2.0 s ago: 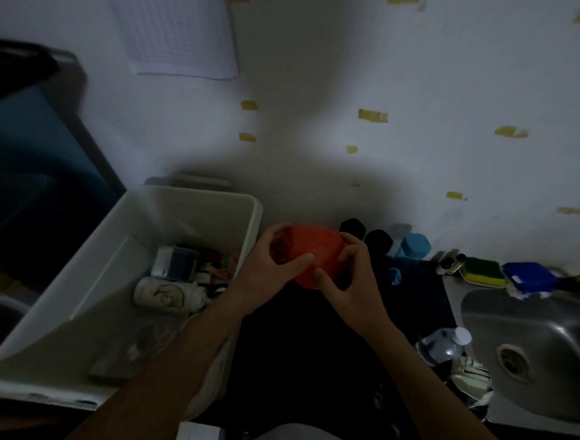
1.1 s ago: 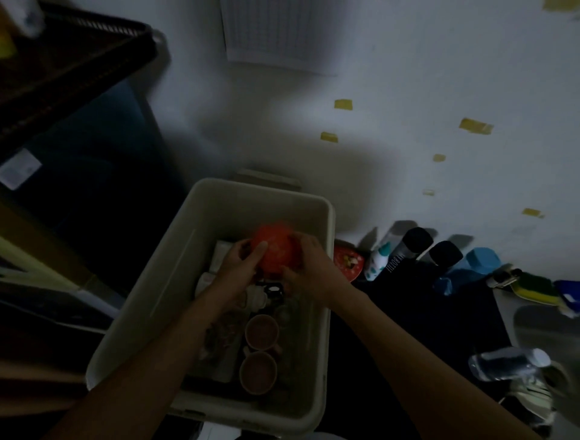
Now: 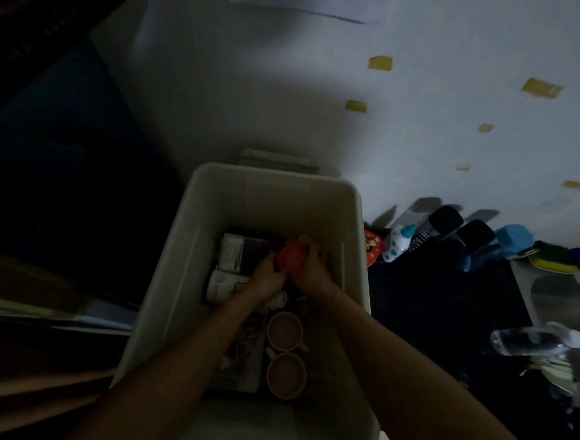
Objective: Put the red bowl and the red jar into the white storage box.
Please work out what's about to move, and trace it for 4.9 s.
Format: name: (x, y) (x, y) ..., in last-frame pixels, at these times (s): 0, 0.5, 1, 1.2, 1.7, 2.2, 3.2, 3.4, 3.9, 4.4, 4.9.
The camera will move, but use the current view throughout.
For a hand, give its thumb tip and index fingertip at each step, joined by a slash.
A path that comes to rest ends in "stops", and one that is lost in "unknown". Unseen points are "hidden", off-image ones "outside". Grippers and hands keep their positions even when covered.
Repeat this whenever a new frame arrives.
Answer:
red patterned jar: (372, 247) (372, 247) (372, 247) (372, 247) (372, 247) (372, 247) (374, 244) (374, 244) (383, 281) (402, 307) (463, 270)
left hand: (294, 262)/(294, 260) (282, 269)/(283, 262) (279, 271)/(280, 261) (289, 263)/(295, 252) (370, 255)/(380, 239) (427, 266)/(430, 254) (377, 248)/(364, 244) (372, 248)/(359, 239) (375, 284)/(364, 280) (401, 307)/(387, 302) (460, 273)/(438, 262)
right hand: (284, 263)/(305, 242) (285, 274)/(300, 248) (287, 276)/(291, 261) (305, 276)/(298, 261) (396, 268)/(393, 247) (423, 271)/(416, 255) (381, 276)/(368, 254) (382, 273)/(368, 262) (404, 287)/(393, 279) (408, 308)/(410, 304) (477, 267)/(475, 265)

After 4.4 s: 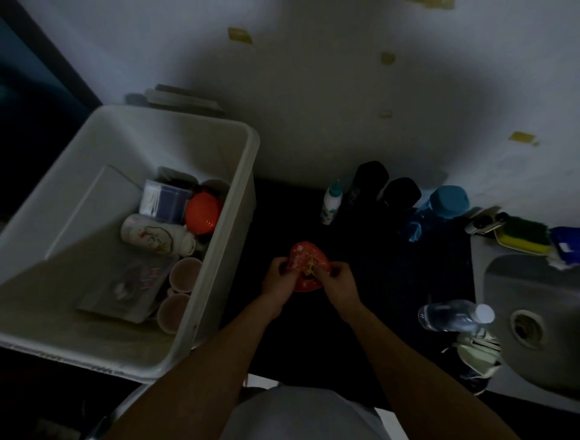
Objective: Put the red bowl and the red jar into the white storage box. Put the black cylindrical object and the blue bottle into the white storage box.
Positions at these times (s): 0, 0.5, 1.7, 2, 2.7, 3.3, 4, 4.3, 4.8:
red patterned jar: (307, 265) (333, 218) (186, 170) (202, 182) (219, 182) (213, 182) (203, 184) (210, 182) (210, 182)
left hand: (302, 264)/(294, 259) (322, 221)/(312, 210) (154, 169)/(162, 167) (174, 176)/(181, 169) (188, 184)/(196, 174) (200, 187)/(206, 180) (176, 193)/(183, 176) (170, 192)/(179, 172) (213, 171)/(222, 143)
right hand: (315, 267)/(326, 265) (347, 217)/(359, 218) (164, 174)/(194, 157) (172, 186)/(212, 172) (189, 198)/(214, 171) (192, 204)/(210, 172) (174, 201)/(188, 180) (173, 201)/(188, 169) (230, 195)/(249, 156)

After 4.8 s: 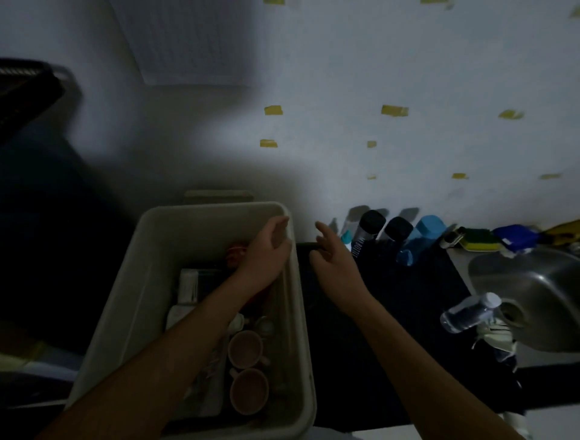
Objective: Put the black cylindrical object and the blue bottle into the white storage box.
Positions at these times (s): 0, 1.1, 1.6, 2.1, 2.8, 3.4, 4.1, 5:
black cylindrical bottle: (366, 233) (376, 224) (370, 228) (373, 234) (304, 237) (208, 295) (203, 335) hidden
left hand: (288, 239)/(288, 218) (391, 230)/(391, 218) (385, 231)/(385, 217) (396, 222)/(384, 207) (271, 217)/(278, 209) (182, 281)/(180, 293) (191, 349)/(187, 323) (223, 318)/(224, 288)
right hand: (311, 253)/(316, 222) (409, 233)/(404, 224) (410, 239)/(405, 220) (400, 233)/(396, 215) (330, 255)/(329, 232) (219, 316)/(222, 281) (212, 352)/(216, 333) (226, 316)/(222, 293)

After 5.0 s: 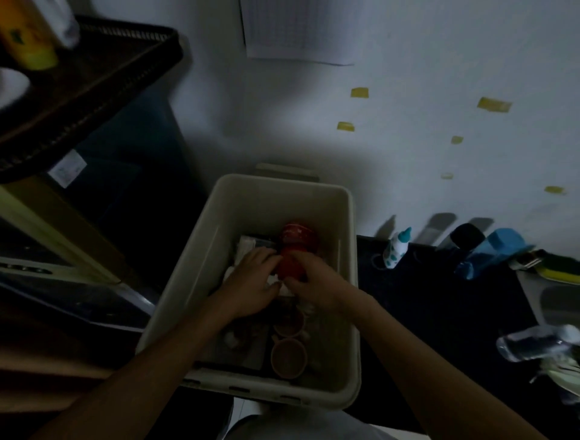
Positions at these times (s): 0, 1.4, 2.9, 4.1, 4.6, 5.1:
black cylindrical bottle: (458, 246) (461, 238) (324, 231) (254, 321) stops
left hand: (280, 282)/(284, 256) (454, 262)/(451, 243) (312, 249)/(307, 215) (242, 341)/(246, 301) (246, 347)/(249, 300) (307, 274)/(307, 257)
right hand: (284, 281)/(282, 260) (458, 246)/(463, 220) (333, 244)/(342, 213) (261, 345)/(260, 302) (258, 337)/(265, 305) (306, 274)/(305, 252)

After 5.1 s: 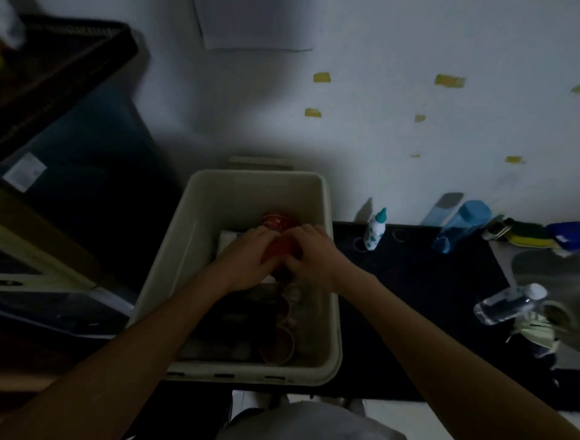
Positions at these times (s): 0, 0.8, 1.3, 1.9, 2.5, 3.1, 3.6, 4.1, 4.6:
blue bottle: (462, 226) (462, 226) (461, 216) (460, 203) (422, 184) (304, 210) (246, 262) (234, 300) (234, 330)
left hand: (284, 258)/(284, 242) (420, 232)/(417, 215) (459, 229)/(454, 209) (449, 232)/(444, 212) (419, 202)/(409, 160) (301, 231)/(286, 197) (237, 281)/(231, 242) (227, 318)/(228, 289) (222, 313)/(224, 313)
right hand: (283, 258)/(281, 237) (443, 223)/(440, 206) (461, 222)/(461, 197) (471, 211)/(468, 195) (467, 180)/(464, 166) (326, 198)/(328, 185) (255, 272)/(253, 240) (241, 317)/(240, 287) (236, 345)/(237, 314)

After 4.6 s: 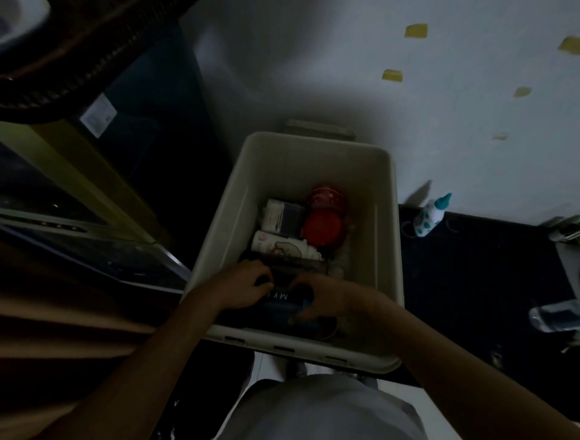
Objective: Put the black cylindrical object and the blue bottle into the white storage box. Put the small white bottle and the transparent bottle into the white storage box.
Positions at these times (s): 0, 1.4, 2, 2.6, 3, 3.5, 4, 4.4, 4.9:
black cylindrical bottle: (285, 269) (288, 262) (291, 262) (279, 256) stops
blue bottle: (283, 304) (292, 314) stops
small white bottle with teal cap: (430, 216) (430, 216) (430, 216) (430, 216) (430, 216) (430, 217) (431, 227) (450, 215) (433, 155)
left hand: (272, 286)/(273, 285) (267, 311)/(280, 250) (284, 297)/(285, 249) (368, 238)/(360, 202) (454, 221)/(442, 192) (465, 240)/(450, 218) (473, 248)/(449, 226) (475, 228)/(473, 207) (437, 174)/(435, 143)
right hand: (289, 321)/(287, 289) (300, 299)/(295, 248) (294, 296)/(295, 245) (366, 227)/(363, 194) (450, 218)/(443, 198) (451, 215)/(445, 193) (458, 219)/(453, 213) (482, 204)/(487, 188) (471, 149)/(492, 121)

